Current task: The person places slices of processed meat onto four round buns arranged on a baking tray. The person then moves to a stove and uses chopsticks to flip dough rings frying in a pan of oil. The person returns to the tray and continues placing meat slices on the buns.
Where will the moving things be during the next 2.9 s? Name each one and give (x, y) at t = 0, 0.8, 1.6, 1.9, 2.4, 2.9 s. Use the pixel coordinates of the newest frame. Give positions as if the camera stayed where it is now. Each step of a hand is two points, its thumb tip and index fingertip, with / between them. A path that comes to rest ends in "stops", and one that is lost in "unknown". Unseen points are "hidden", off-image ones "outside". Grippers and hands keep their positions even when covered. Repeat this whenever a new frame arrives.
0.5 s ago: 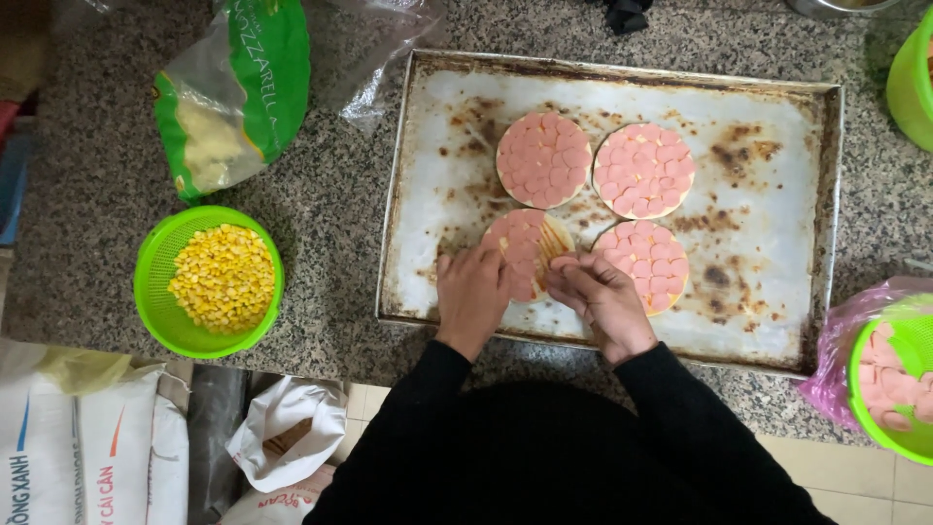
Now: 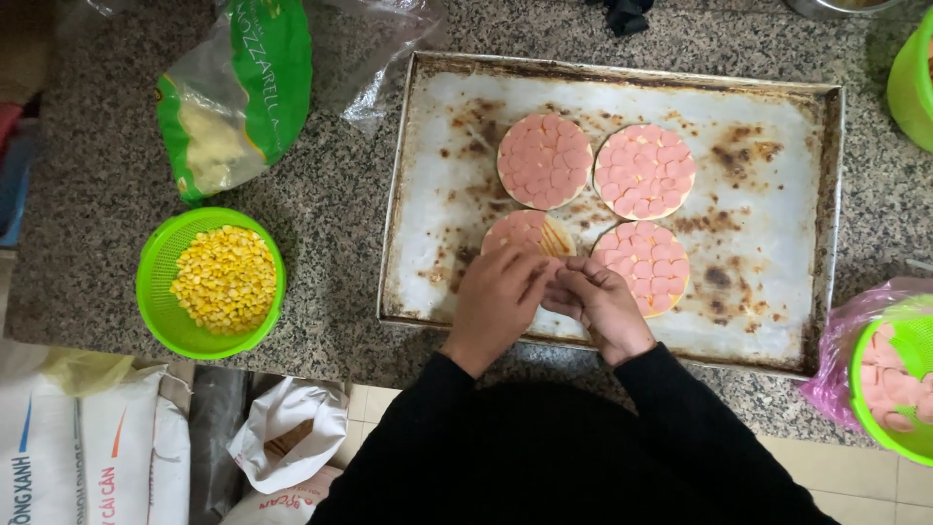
left hand: (549, 272)/(548, 265) (495, 249)/(487, 250) (505, 240)/(492, 252) (547, 271)/(543, 266) (498, 257)/(495, 255) (497, 255)/(489, 260)

